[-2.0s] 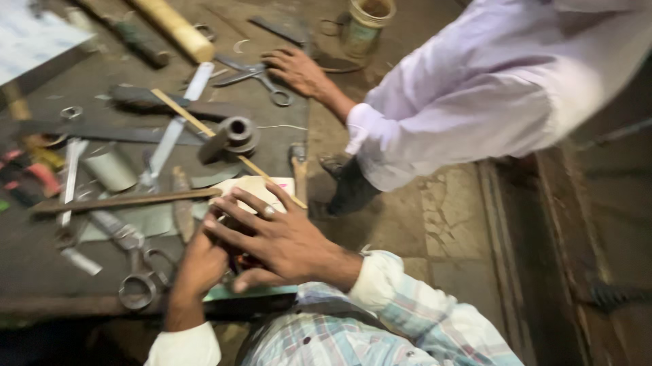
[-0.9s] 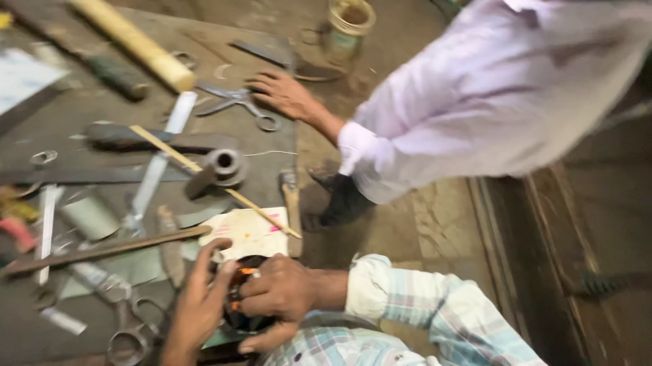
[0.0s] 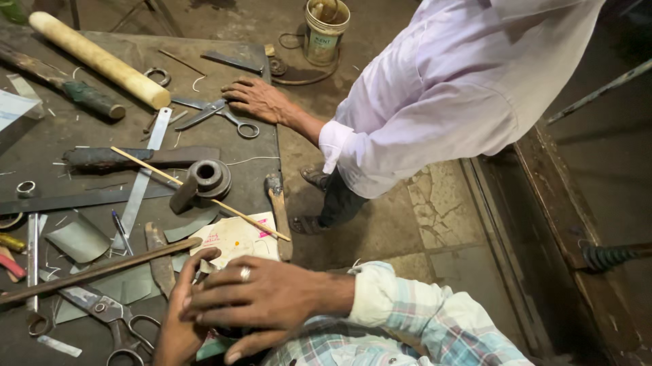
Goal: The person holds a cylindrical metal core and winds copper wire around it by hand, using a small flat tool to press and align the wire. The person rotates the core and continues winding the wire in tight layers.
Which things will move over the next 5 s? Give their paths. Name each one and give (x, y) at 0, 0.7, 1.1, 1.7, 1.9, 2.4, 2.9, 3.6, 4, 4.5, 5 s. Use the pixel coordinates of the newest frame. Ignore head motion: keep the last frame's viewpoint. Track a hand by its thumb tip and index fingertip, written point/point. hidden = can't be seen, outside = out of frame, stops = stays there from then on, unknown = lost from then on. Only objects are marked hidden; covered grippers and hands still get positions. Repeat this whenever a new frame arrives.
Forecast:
cylindrical metal motor stator with copper windings: (230, 308) (238, 306) (249, 300) (246, 297) (247, 298) (247, 297) (244, 298) (235, 303) (259, 287) (272, 285) (266, 289)
small flat pressing tool: hidden hidden hidden hidden hidden hidden hidden (325, 237) (312, 278) (296, 299) (308, 298)
left hand: (226, 291)/(216, 253) (225, 277)/(224, 254) (223, 277)/(221, 255) (223, 273)/(222, 250) (221, 273)/(221, 251) (222, 272)/(218, 250) (210, 269)/(198, 247) (310, 272)/(280, 218) (214, 251)/(193, 227) (251, 255)/(230, 233) (253, 258)/(231, 234)
right hand: (230, 361)/(200, 317) (250, 359)/(225, 331) (261, 361)/(241, 336) (251, 359)/(234, 327) (258, 335)/(251, 312) (293, 301)/(269, 296) (284, 297)/(271, 290) (349, 233)/(352, 220) (319, 268)/(331, 249) (306, 298)/(300, 288) (316, 298)/(293, 299)

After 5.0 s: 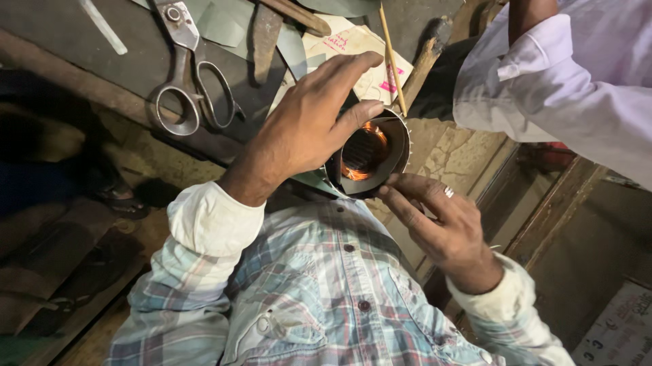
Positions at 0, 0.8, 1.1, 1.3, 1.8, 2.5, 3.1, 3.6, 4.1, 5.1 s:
cylindrical metal motor stator with copper windings: (367, 151) (335, 147) (332, 139) (336, 137) (339, 139) (335, 136) (361, 138) (361, 153) (367, 155) (363, 147)
small flat pressing tool: (395, 191) (339, 178) hidden hidden hidden hidden (367, 181) (369, 199) (359, 204) (406, 199)
left hand: (379, 109)/(375, 57) (343, 97)/(342, 69) (340, 92)/(339, 65) (342, 88)/(350, 65) (340, 90)/(349, 74) (337, 85)/(344, 69) (364, 88)/(371, 69) (364, 106)/(374, 79) (371, 109)/(372, 91) (367, 96)/(370, 77)
right hand: (398, 196)/(383, 181) (352, 200)/(340, 185) (338, 207)/(340, 177) (284, 207)/(321, 180) (276, 181)/(305, 162) (279, 164)/(297, 141) (394, 193)/(363, 177) (373, 217)/(361, 197) (357, 207)/(362, 196) (405, 212)/(428, 192)

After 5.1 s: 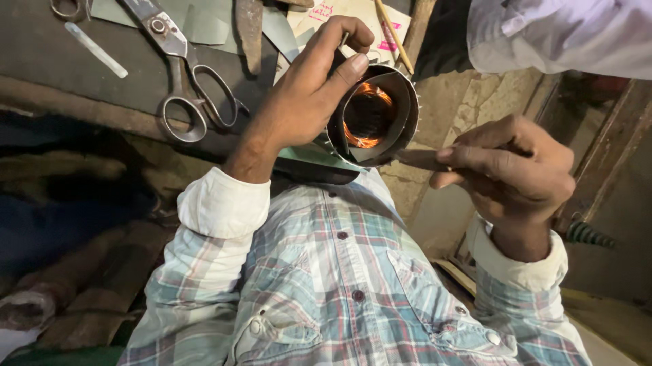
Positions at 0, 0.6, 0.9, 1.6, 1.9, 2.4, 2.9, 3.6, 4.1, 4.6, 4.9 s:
cylindrical metal motor stator with copper windings: (372, 116) (376, 119) (377, 121) (376, 120) (371, 118) (371, 117) (370, 119) (370, 117) (343, 113) (335, 110) (330, 102)
small flat pressing tool: (426, 160) (386, 168) (382, 171) (384, 167) (473, 160) (396, 172) (391, 165) (438, 152) (391, 135) (372, 128) hidden
left hand: (365, 60)/(364, 40) (369, 66)/(369, 44) (372, 70)/(370, 48) (370, 71)/(365, 42) (360, 64)/(349, 20) (347, 101)/(334, 56) (338, 93)/(333, 60) (337, 88)/(333, 54) (311, 86)/(306, 36) (309, 76)/(298, 26) (301, 26)/outside
right hand: (428, 173)/(448, 146) (396, 174)/(387, 158) (383, 180)/(382, 157) (388, 178)/(396, 159) (477, 167)/(503, 163) (404, 182)/(422, 167) (377, 171)/(402, 159) (465, 162)/(462, 150) (388, 164)/(373, 135) (374, 164)/(353, 144) (332, 188)/(351, 142)

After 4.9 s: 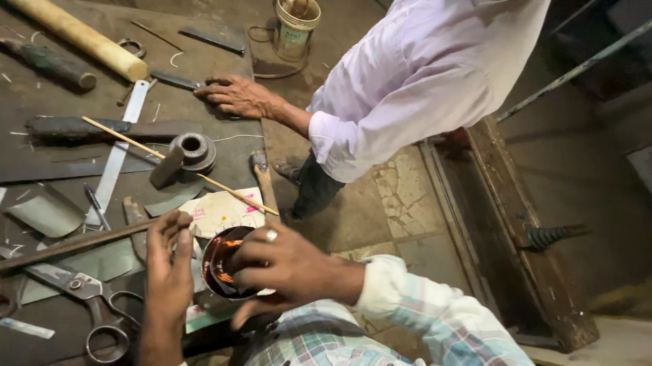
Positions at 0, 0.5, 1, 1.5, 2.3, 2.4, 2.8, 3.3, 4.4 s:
cylindrical metal motor stator with copper windings: (235, 262) (236, 264) (237, 263) (248, 256) (250, 255) (249, 254) (252, 252) (251, 246) (247, 250)
small flat pressing tool: hidden hidden hidden hidden (286, 232) (282, 235) (281, 236) hidden (270, 238)
left hand: (187, 229)/(179, 209) (196, 228)/(216, 219) (193, 231)/(218, 232) (212, 231)/(199, 206) (199, 222)/(185, 217) (197, 223)/(183, 215) (199, 220)/(187, 215) (204, 218)/(209, 210) (205, 228)/(203, 209)
right hand: (243, 326)/(241, 283) (222, 313)/(237, 279) (216, 322)/(233, 289) (274, 296)/(262, 270) (292, 212)/(279, 219) (292, 218)/(276, 226) (302, 213)/(277, 233) (288, 271)/(256, 245) (287, 242)/(263, 232)

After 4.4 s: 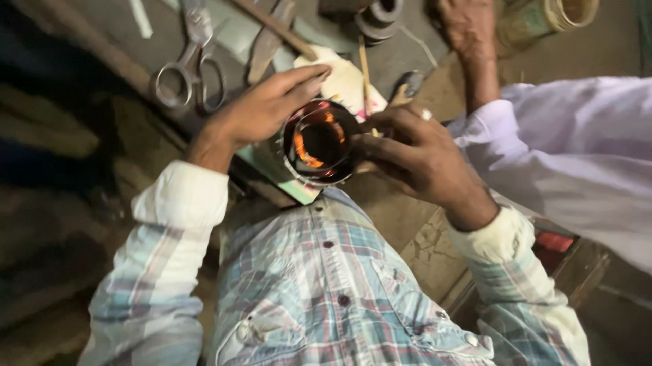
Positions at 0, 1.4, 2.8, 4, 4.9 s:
small flat pressing tool: (357, 154) hidden (388, 125) (371, 149) hidden
left hand: (316, 87)/(328, 72) (310, 79)/(331, 75) (309, 155)/(302, 105) (354, 159)/(349, 135) (290, 69)/(317, 83)
right hand: (363, 172)/(358, 142) (387, 166)/(362, 111) (400, 131)/(412, 107) (385, 153)/(388, 121) (311, 207)/(339, 145)

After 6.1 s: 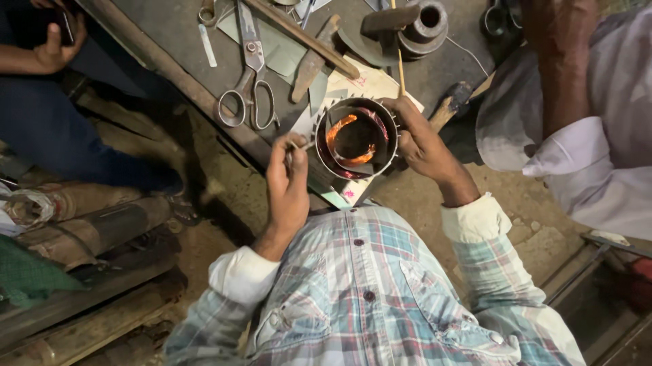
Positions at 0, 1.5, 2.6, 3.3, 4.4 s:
small flat pressing tool: (304, 146) (333, 187) (448, 183) (413, 163) (505, 150)
left hand: (302, 145)/(305, 138) (333, 201)/(331, 201) (382, 102)/(384, 90) (381, 103)/(369, 71) (329, 102)/(330, 72)
right hand: (394, 127)/(381, 102) (408, 114)/(382, 102) (463, 179)/(477, 153) (436, 162)/(441, 151) (520, 160)/(523, 150)

